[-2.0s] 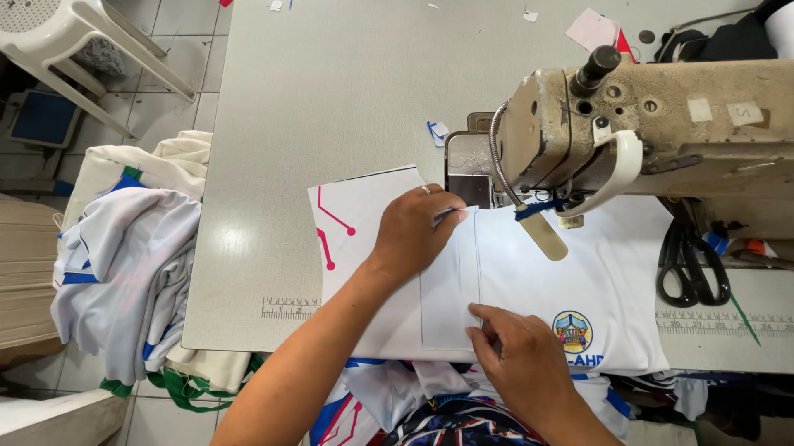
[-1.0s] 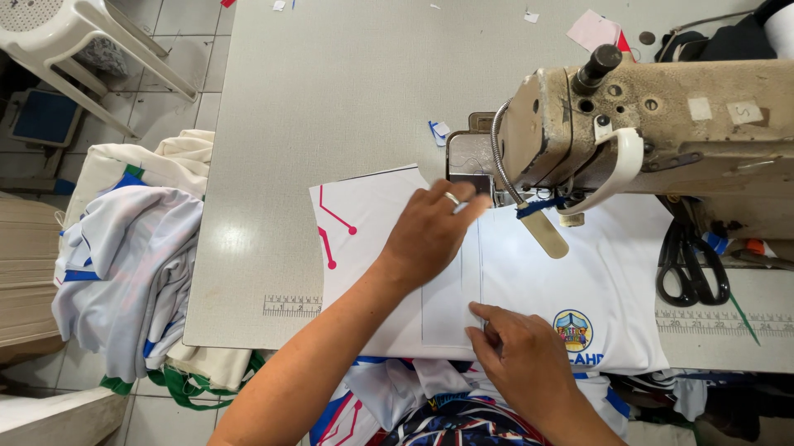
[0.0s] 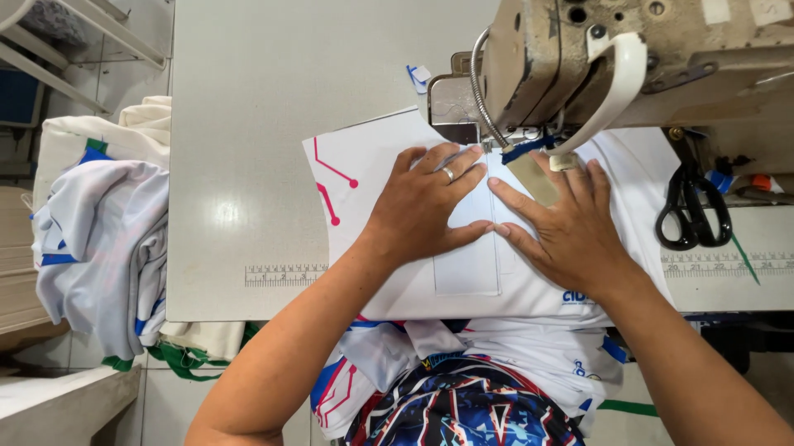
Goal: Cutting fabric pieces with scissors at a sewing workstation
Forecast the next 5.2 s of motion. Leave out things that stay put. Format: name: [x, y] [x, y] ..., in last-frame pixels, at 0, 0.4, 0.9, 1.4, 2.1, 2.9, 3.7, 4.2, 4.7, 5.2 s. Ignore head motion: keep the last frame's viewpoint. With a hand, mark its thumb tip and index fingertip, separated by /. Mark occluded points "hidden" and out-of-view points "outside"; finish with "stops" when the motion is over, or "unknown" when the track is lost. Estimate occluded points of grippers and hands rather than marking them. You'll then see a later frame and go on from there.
rectangular white placket piece: [465, 227] [464, 223] [464, 213] [466, 217] [468, 215] [464, 203] [465, 195] [465, 195] [464, 203] [463, 204]
left hand: [487, 223]/[482, 168] [487, 221]/[481, 167] [492, 216]/[481, 166] [494, 219]/[483, 167] [498, 219]/[486, 169] [477, 262]/[480, 263] [455, 235]/[463, 238] [463, 243]/[469, 241] [477, 257]/[475, 262] [478, 255]/[476, 261]

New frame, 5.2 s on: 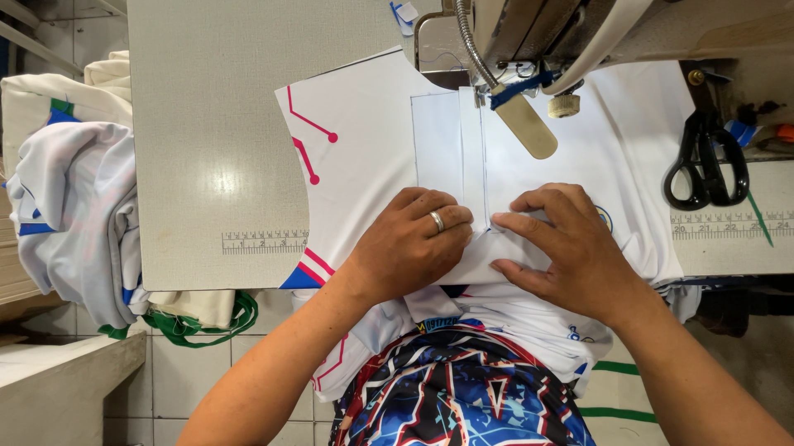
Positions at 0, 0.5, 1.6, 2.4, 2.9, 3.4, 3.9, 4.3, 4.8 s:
left hand: [466, 224]/[464, 230] [466, 227]/[466, 232] [465, 228]/[466, 231] [467, 227]/[467, 232] [482, 246]/[463, 239] [475, 231]/[466, 227] [473, 232]/[469, 222] [465, 233]/[469, 226] [474, 236]/[472, 206]
right hand: [496, 261]/[497, 220] [494, 262]/[500, 212] [496, 261]/[494, 219] [496, 261]/[496, 218] [496, 262]/[489, 230] [496, 265]/[504, 211] [494, 264]/[502, 215] [495, 265]/[501, 227] [499, 263]/[492, 235]

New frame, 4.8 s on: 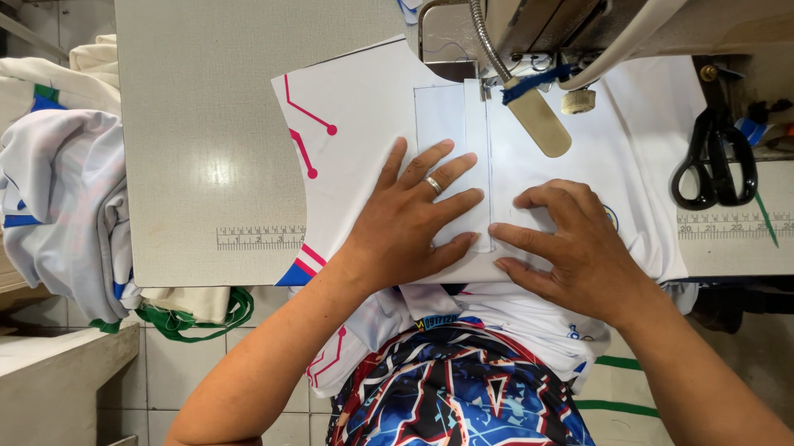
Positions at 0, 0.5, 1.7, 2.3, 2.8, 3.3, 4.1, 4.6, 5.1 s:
white printed jersey panel: [499, 208] [494, 194] [480, 169] [482, 160] stops
rectangular white placket piece: [453, 166] [453, 149] [448, 87] [453, 78] stops
dark pen: [780, 145] hidden hidden outside hidden hidden [557, 143] [694, 174] [725, 167]
left hand: [476, 233]/[475, 201] [479, 215]/[475, 183] [470, 158]/[470, 123] [473, 149]/[472, 123] [474, 180]/[482, 161] [473, 180]/[482, 161] [471, 175]/[481, 156] [471, 176]/[480, 158] [472, 183]/[476, 160]
right hand: [501, 260]/[495, 231] [503, 241]/[494, 213] [496, 187]/[488, 153] outside unknown

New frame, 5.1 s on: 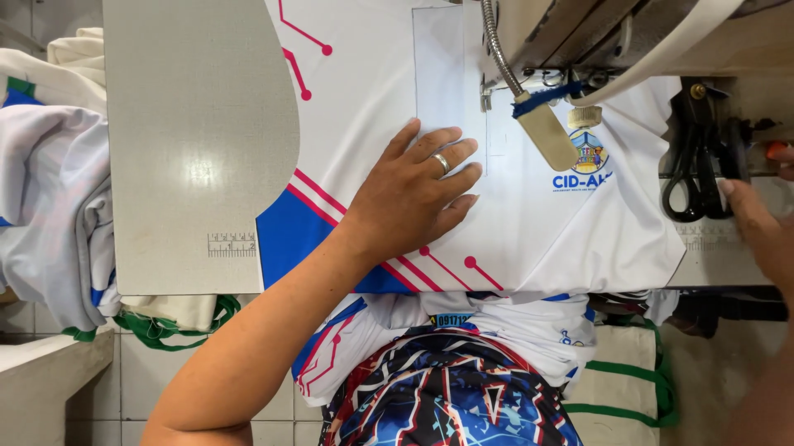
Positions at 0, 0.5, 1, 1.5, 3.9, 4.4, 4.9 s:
white printed jersey panel: [481, 171] [480, 179] [479, 163] [480, 156] [466, 168] [443, 147] [400, 139]
rectangular white placket piece: [450, 90] [451, 92] [451, 76] [451, 67] [449, 40] [424, 23] [363, 9]
dark pen: [721, 191] [748, 188] stops
left hand: [472, 196]/[477, 174] [476, 202]/[479, 164] [476, 179]/[477, 143] [474, 166]/[476, 129] [476, 173]/[472, 110] [432, 153]/[432, 86] [370, 150]/[375, 82]

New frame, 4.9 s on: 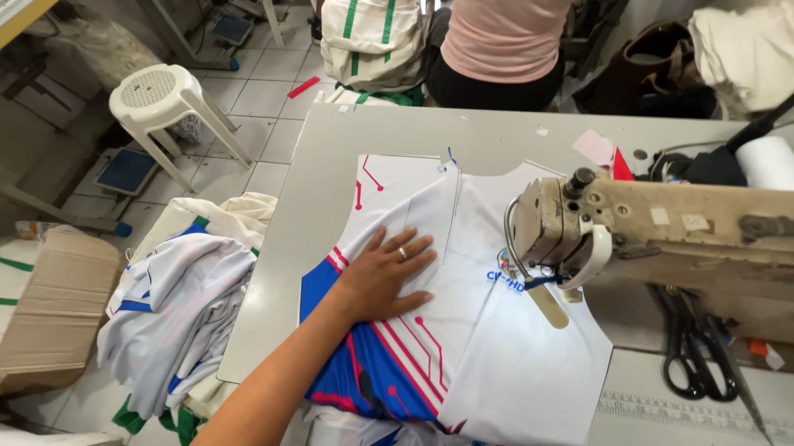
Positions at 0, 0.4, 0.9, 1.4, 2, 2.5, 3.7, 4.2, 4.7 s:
white printed jersey panel: [449, 297] [441, 306] [430, 274] [436, 258] [430, 260] [443, 256] [430, 241] stops
rectangular white placket piece: [434, 217] [429, 220] hidden hidden [542, 347] [545, 356] [551, 352] stops
left hand: [427, 302]/[436, 259] [419, 427]/[401, 426] [458, 240]/[439, 205] [443, 319]/[453, 238] [479, 330]/[482, 254] [499, 349]/[491, 265] [415, 324]/[411, 301] [409, 340]/[404, 316] [447, 358]/[446, 334]
right hand: [705, 436]/[690, 408] [570, 314]/[579, 313] [503, 398]/[519, 369] [524, 416]/[550, 383] [576, 359]/[615, 360] [519, 339]/[546, 293] outside unknown

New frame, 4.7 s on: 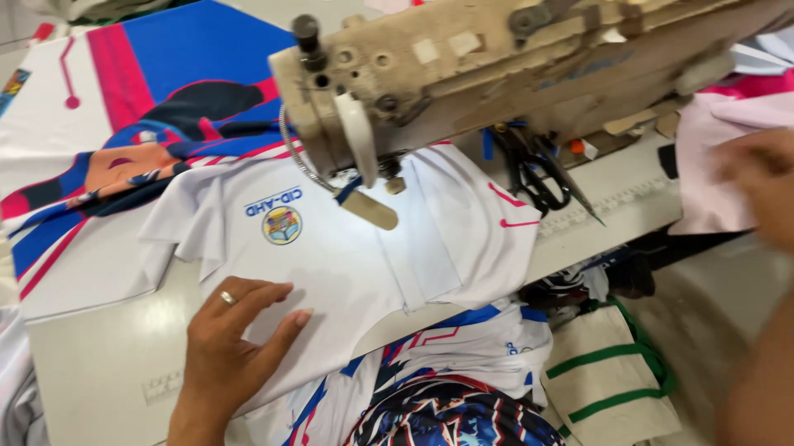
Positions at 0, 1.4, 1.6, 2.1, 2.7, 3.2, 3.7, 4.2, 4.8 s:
white printed jersey panel: [242, 186] [277, 197] [271, 199] stops
black tailor scissors: [527, 167] [540, 157] [573, 171] [541, 369] [544, 375] [505, 346] [503, 338] [496, 325] [486, 305]
left hand: [304, 311]/[289, 289] [511, 323]/[487, 250] [556, 344]/[539, 254] [456, 346]/[442, 289] [461, 348]/[445, 284] [461, 344]/[446, 282] [458, 345]/[445, 283] stops
right hand: [735, 162]/[710, 159] [538, 194]/[567, 186] [568, 207]/[603, 215] [585, 408]/[563, 435] [595, 429]/outside [512, 401]/[523, 412] [511, 396]/[529, 411] [502, 379]/[527, 394] [487, 355]/[519, 369]

